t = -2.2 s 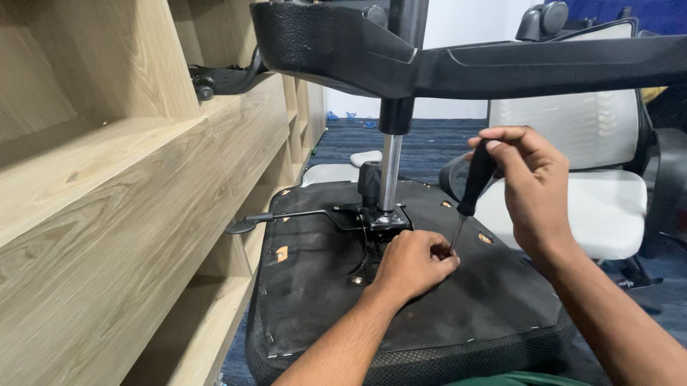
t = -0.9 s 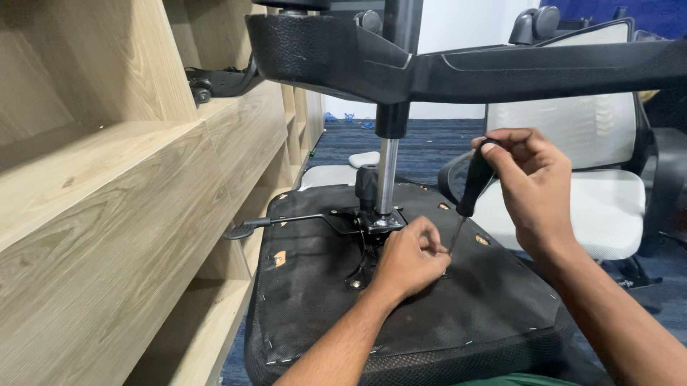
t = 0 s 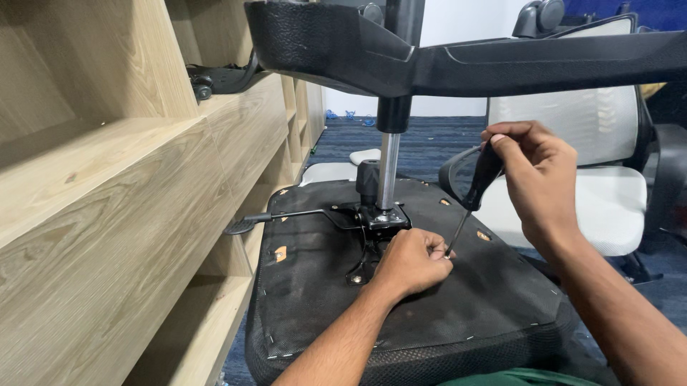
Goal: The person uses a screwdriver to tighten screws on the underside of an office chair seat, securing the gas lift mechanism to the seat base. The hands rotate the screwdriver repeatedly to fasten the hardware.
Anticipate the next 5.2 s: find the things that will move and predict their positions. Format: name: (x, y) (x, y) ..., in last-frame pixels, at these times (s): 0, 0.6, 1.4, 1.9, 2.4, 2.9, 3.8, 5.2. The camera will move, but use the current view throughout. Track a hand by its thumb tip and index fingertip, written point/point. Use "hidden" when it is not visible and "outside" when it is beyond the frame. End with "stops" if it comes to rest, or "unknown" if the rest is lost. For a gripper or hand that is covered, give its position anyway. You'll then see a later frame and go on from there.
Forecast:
left hand: (438, 260)/(430, 271) (449, 254)/(444, 259) (435, 239)/(445, 266) (440, 247)/(446, 260) (450, 254)/(440, 253) (450, 262)/(449, 249) stops
right hand: (495, 135)/(486, 132) (487, 141)/(491, 138) (476, 144)/(488, 135) (476, 144)/(482, 136) (487, 143)/(491, 137) (483, 143)/(480, 132) (477, 147)/(475, 128) (500, 143)/(479, 123)

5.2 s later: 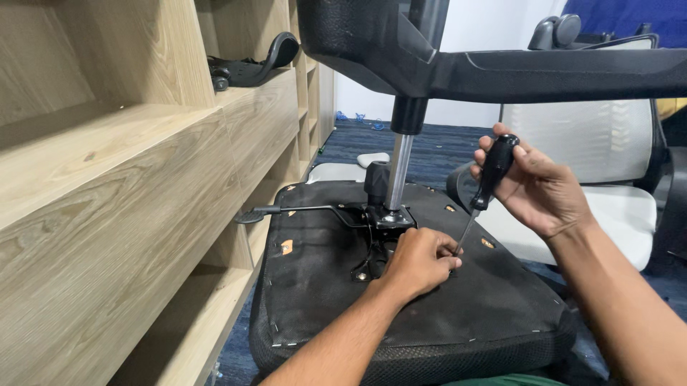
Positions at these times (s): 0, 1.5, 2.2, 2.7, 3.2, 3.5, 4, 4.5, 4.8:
black-handled screwdriver: (483, 195) (475, 197) (468, 195) (467, 198) (480, 199) (474, 195) (482, 200) (486, 205) (476, 202)
left hand: (457, 263)/(457, 250) (460, 268)/(452, 253) (461, 265)/(458, 248) (457, 263)/(461, 239) (455, 263)/(462, 243) (453, 262)/(458, 239) (458, 266)/(468, 234) (458, 271)/(463, 245) (461, 272)/(450, 256)
right hand: (517, 148)/(497, 127) (479, 150)/(494, 131) (487, 137)/(464, 137) (469, 143)/(467, 138) (481, 143)/(492, 144) (501, 141)/(483, 148) (504, 140)/(491, 152) (493, 155)/(485, 159) (504, 137)/(475, 152)

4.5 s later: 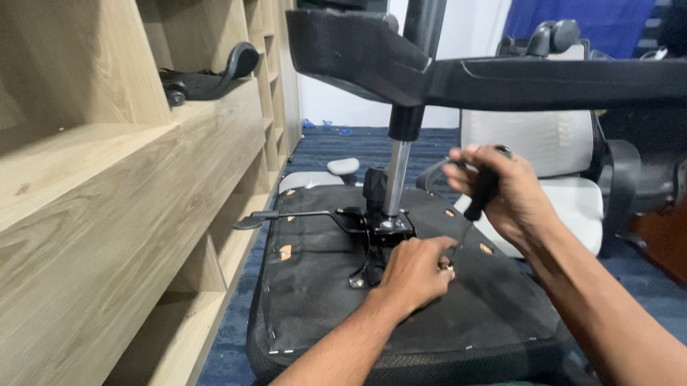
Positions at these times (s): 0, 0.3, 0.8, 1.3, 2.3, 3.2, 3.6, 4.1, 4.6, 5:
black-handled screwdriver: (477, 205) (468, 203) (462, 201) (476, 206) (479, 207) (474, 204) (482, 205) (472, 206) stops
left hand: (453, 272)/(455, 245) (456, 272)/(444, 257) (458, 268)/(449, 257) (447, 266)/(452, 242) (456, 270)/(446, 253) stops
right hand: (481, 156)/(473, 160) (491, 138)/(464, 154) (479, 139)/(457, 151) (483, 155)/(475, 160) (486, 135)/(484, 156) (488, 135)/(480, 148) (483, 144)/(481, 156) (494, 137)/(474, 152) (506, 136)/(478, 145) (496, 142)/(487, 152)

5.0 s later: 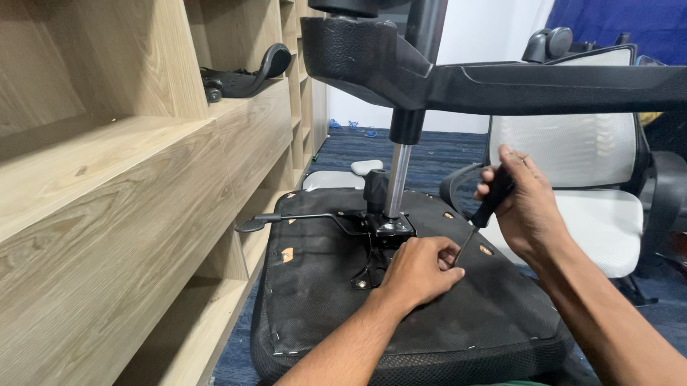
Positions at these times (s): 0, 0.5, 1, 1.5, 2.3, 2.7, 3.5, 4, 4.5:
black-handled screwdriver: (484, 211) (477, 211) (474, 211) (469, 214) (473, 213) (472, 213) (477, 216) stops
left hand: (458, 273)/(454, 255) (460, 272)/(455, 257) (458, 274)/(454, 262) (456, 273)/(455, 261) (452, 273)/(457, 259) (452, 271)/(456, 251) (453, 273)/(450, 257) (455, 278)/(450, 261) (441, 239)/(452, 246)
right hand: (507, 148)/(498, 158) (497, 148)/(486, 154) (502, 142)/(474, 156) (489, 147)/(461, 158) (493, 158)/(479, 166) (499, 154)/(472, 171) (508, 149)/(474, 162) (502, 154)/(482, 161) (525, 149)/(485, 161)

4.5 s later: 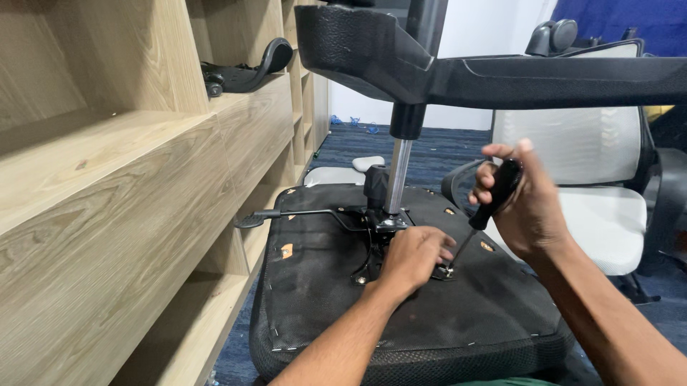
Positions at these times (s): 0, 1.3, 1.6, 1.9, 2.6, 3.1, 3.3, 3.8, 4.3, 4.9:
left hand: (442, 236)/(453, 243) (452, 273)/(453, 260) (453, 272)/(453, 255) (454, 276)/(449, 259) (454, 274)/(455, 250) (451, 272)/(453, 252) (455, 276)/(449, 262) stops
right hand: (528, 144)/(487, 157) (498, 157)/(491, 163) (518, 144)/(472, 155) (502, 146)/(488, 159) (525, 153)/(476, 163) (505, 154)/(468, 157) (478, 163)/(470, 166) (487, 158)/(479, 159) (480, 161)/(488, 156) (474, 167)/(478, 148)

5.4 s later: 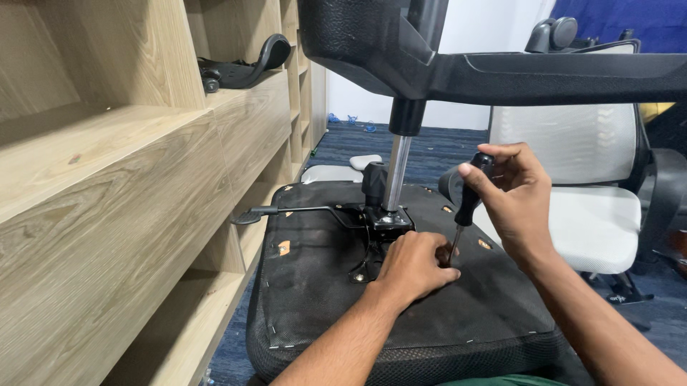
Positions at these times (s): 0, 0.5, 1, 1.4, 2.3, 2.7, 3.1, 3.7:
black-handled screwdriver: (466, 210) (469, 212) (471, 214) (468, 214) (461, 208) (460, 212) (452, 206) (458, 207)
left hand: (454, 275)/(447, 257) (445, 272)/(449, 254) (448, 271)/(453, 259) (452, 271)/(453, 259) (463, 254)/(461, 246) (499, 187)/(469, 151) (467, 163)/(458, 146) (481, 173)/(474, 142)
right hand: (467, 170)/(479, 154) (467, 170)/(481, 157) (474, 164)/(478, 157) (463, 173)/(475, 156) (462, 193)/(460, 163) (449, 198)/(446, 177) (451, 214)/(444, 204) (453, 215)/(442, 207)

